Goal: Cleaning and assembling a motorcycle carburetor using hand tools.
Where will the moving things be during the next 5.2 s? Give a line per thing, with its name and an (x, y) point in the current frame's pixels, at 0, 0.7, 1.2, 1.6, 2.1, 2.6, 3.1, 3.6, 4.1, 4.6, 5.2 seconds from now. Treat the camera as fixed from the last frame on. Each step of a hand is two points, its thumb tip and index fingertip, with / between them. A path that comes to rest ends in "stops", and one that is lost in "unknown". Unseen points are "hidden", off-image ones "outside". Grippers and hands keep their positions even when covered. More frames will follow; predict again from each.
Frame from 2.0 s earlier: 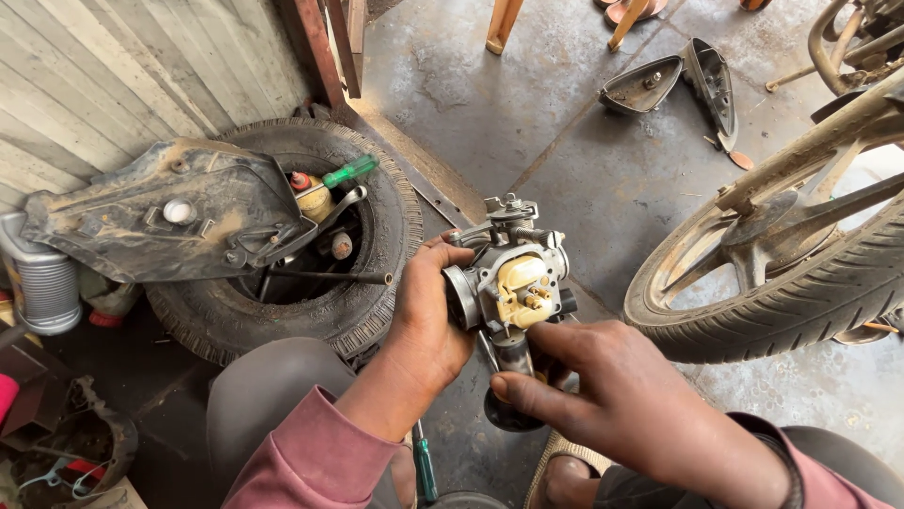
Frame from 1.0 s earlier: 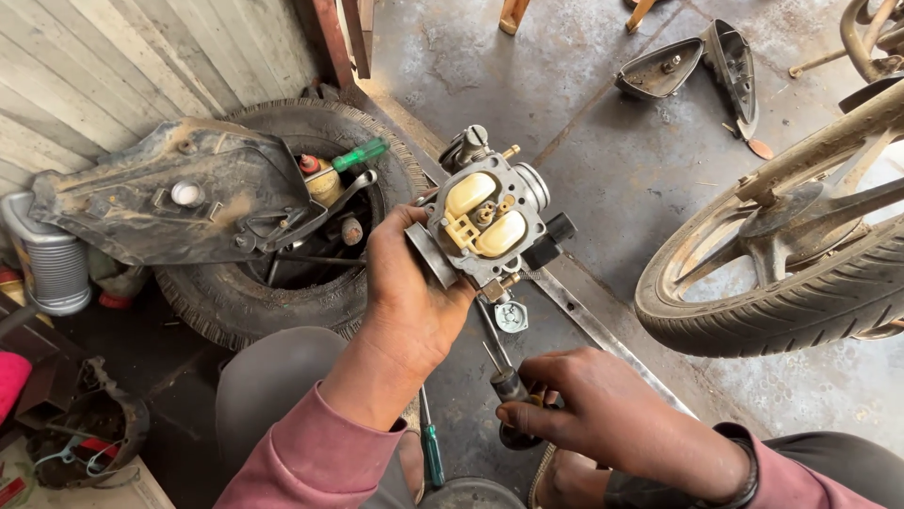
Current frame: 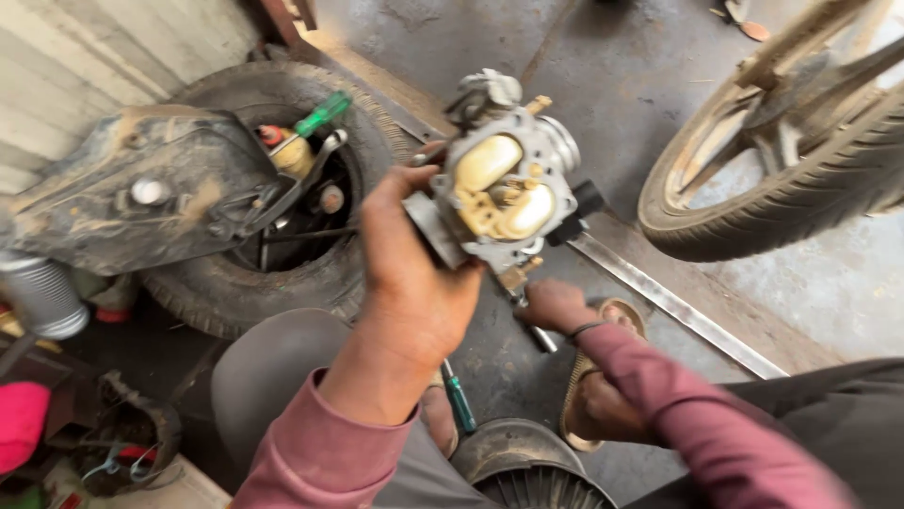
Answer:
metal carburetor body: (499, 187) (592, 282) (581, 283) (568, 277) (544, 229) (548, 216) (542, 228) (540, 223) (535, 229) (533, 238) (535, 263)
cream plastic carburetor float: (501, 188) (598, 290) (585, 283) (572, 275) (546, 228) (550, 216) (542, 228) (543, 225) (536, 234) (547, 245) (546, 287)
left hand: (422, 168)/(448, 138) (531, 229)/(547, 226) (542, 245)/(567, 246) (532, 232)/(557, 222) (490, 205)/(518, 200) (483, 192)/(515, 183) (481, 192)/(495, 178) (475, 190)/(491, 176) (474, 176)/(494, 163) (471, 188)/(492, 177) (488, 208)/(518, 203)
right hand: (519, 312)/(532, 305) (466, 205)/(446, 221) (559, 181)/(537, 192) (540, 194)/(521, 199) (537, 242)/(528, 224) (551, 241)/(533, 232) (514, 263)/(515, 245) (508, 270)/(511, 254) (819, 55)/(812, 46) (544, 348)/(486, 250) (563, 338)/(523, 257)

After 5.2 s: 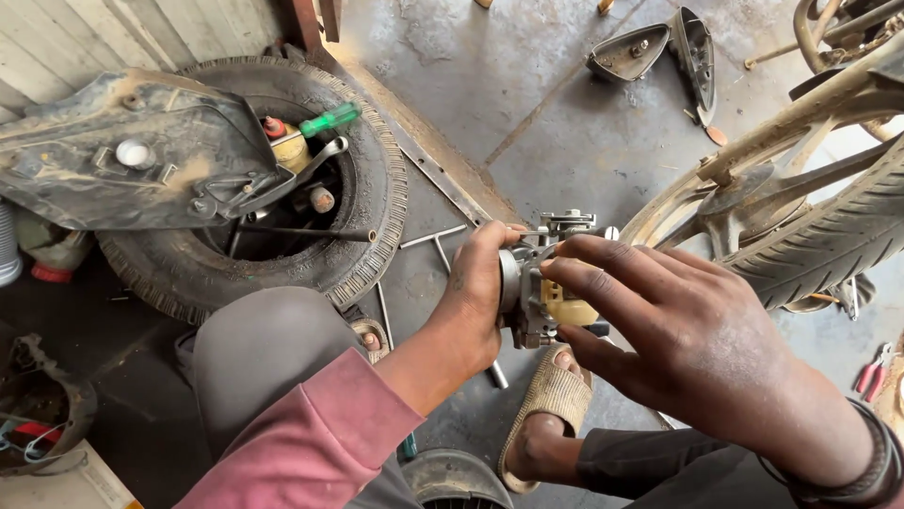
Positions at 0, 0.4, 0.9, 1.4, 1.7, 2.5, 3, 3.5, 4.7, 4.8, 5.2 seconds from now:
metal carburetor body: (540, 287) (549, 284) (518, 248) (502, 230) (510, 228) (521, 220) (547, 213) (499, 243) (521, 234) (539, 246) (570, 270)
cream plastic carburetor float: (565, 300) (597, 310) (641, 302) (593, 294) (569, 298) hidden hidden hidden hidden hidden hidden
left hand: (508, 230)/(531, 232) (511, 231)/(531, 235) (466, 206)/(491, 211) (442, 197)/(468, 194) (449, 189)/(475, 186) (446, 182)/(474, 185) (462, 168)/(484, 169) (425, 193)/(450, 193) (450, 158)/(482, 182) (470, 162)/(505, 195) (531, 213)/(551, 241)
right hand: (571, 349)/(552, 269) (599, 359)/(585, 274) (639, 338)/(634, 257) (584, 313)/(575, 260) (560, 308)/(571, 284) (514, 294)/(511, 272) (459, 331)/(455, 308) (487, 325)/(488, 296) (636, 270)/(628, 208) (623, 299)/(625, 212) (603, 276)/(601, 240)

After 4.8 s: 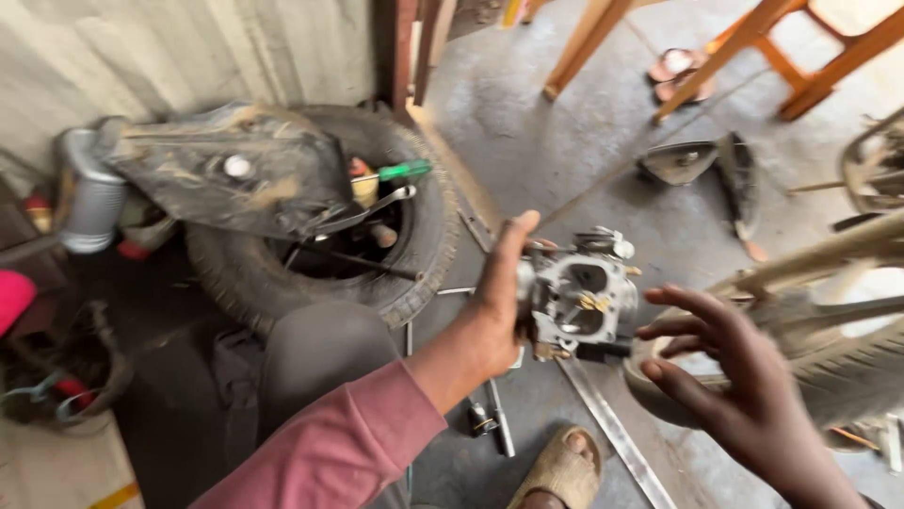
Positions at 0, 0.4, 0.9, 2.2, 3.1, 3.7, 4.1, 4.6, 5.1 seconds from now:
metal carburetor body: (578, 298) (601, 325) (624, 330) (632, 319) (609, 364) (607, 364) (626, 344) stops
left hand: (529, 217)/(552, 249) (574, 268)/(585, 296) (599, 278)/(609, 300) (599, 298)/(606, 311) (588, 284)/(614, 309) (602, 286)/(626, 299) (632, 325)/(605, 288) (635, 354)/(609, 293) (632, 372)/(594, 302)
right hand: (651, 358)/(660, 280) (633, 334)/(634, 302) (657, 340)/(665, 315) (676, 315)/(660, 304) (664, 391)/(665, 377) (668, 413)/(667, 395) (683, 356)/(678, 344) stops

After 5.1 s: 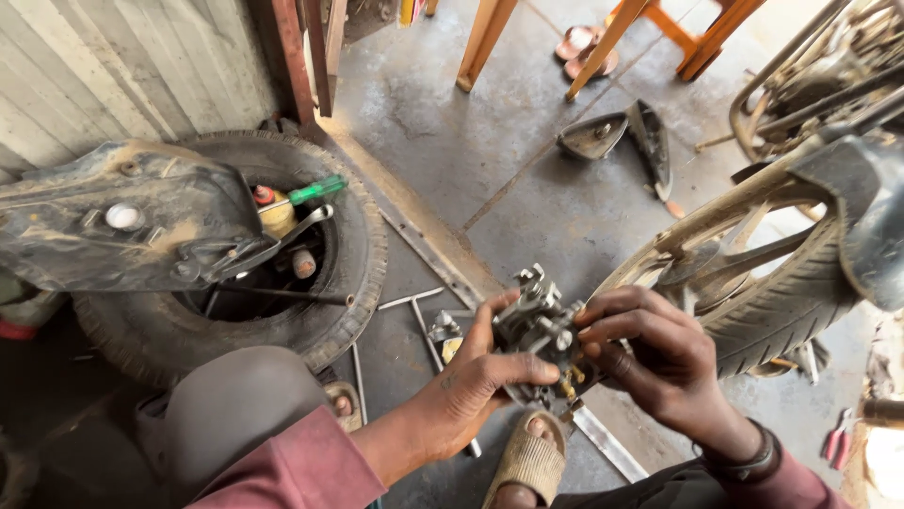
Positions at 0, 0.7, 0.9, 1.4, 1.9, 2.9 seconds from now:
metal carburetor body: (544, 339) (483, 239) (406, 211) (431, 234) (447, 207) (459, 189)
left hand: (541, 372)/(513, 303) (494, 301)/(459, 225) (391, 227)/(399, 213) (397, 205)/(412, 196) (431, 204)/(437, 191) (477, 256)/(400, 129)
right hand: (593, 347)/(588, 336) (624, 303)/(624, 259) (577, 341)/(568, 319) (510, 433)/(500, 416) (459, 385)/(460, 381) (526, 287)/(505, 281)

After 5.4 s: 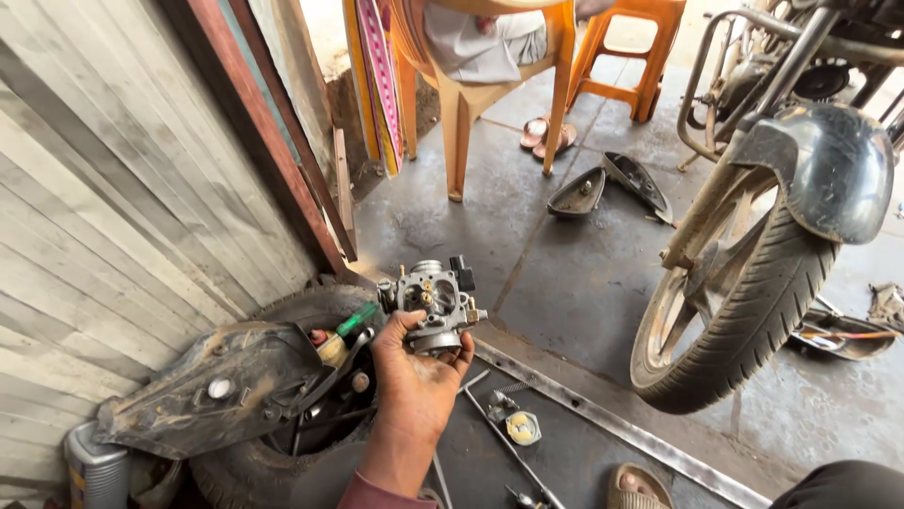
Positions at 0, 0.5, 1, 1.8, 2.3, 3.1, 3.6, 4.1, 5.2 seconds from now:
metal carburetor body: (429, 303) (436, 302) (421, 297) (409, 295) (426, 288) (417, 289) (353, 292) (366, 284) (345, 289)
long screwdriver with dark green handle: (441, 484) (441, 484) (441, 484) (461, 399) (526, 333) (474, 342) (511, 337) (429, 324) (464, 375)
left hand: (416, 310)/(426, 301) (421, 310)/(427, 302) (406, 306)/(412, 301) (393, 305)/(403, 293) (408, 304)/(416, 289) (400, 300)/(405, 289) (340, 310)/(346, 296) (347, 299)/(357, 288) (326, 306)/(335, 295)

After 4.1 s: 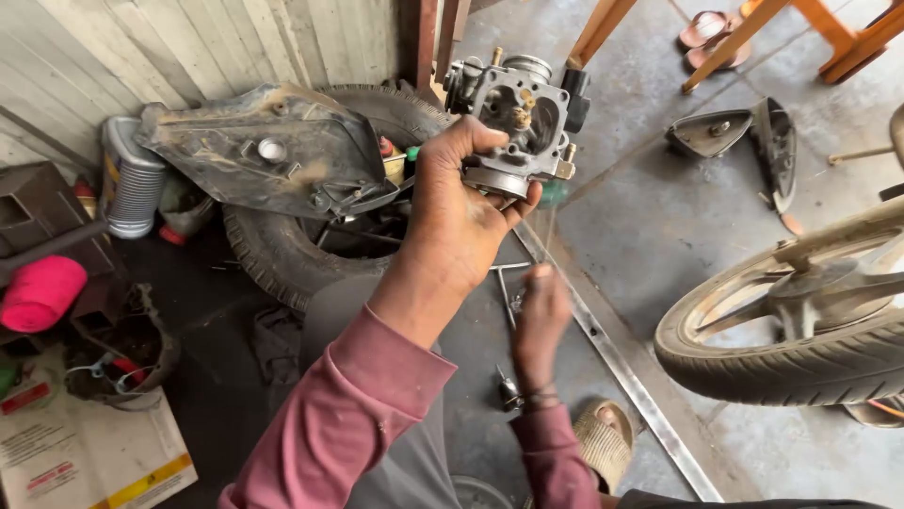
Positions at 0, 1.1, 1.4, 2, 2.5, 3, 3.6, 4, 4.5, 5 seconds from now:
metal carburetor body: (518, 122) (485, 117) (496, 117) (506, 139) (505, 143) (514, 147) (481, 111) (461, 128) (474, 155) (484, 160)
long screwdriver with dark green handle: (552, 209) (517, 273) (672, 199) (642, 198) (656, 201) (575, 224) (502, 244) (510, 129) (857, 117) (526, 283)
left hand: (491, 130)/(497, 123) (459, 127)/(464, 119) (470, 120)/(477, 117) (480, 133)/(488, 130) (473, 137)/(480, 136) (492, 141)/(494, 141) (454, 128)/(456, 129) (443, 144)/(431, 133) (451, 166)/(461, 155) (450, 171)/(469, 151)
right hand: (539, 271)/(523, 287) (498, 326)/(488, 337) (577, 263)/(558, 264) (565, 274)/(549, 279) (577, 286)/(555, 293) (485, 304)/(476, 304) (490, 309)/(481, 303) (520, 256)/(506, 247) (660, 271)/(642, 252) (483, 340)/(486, 340)

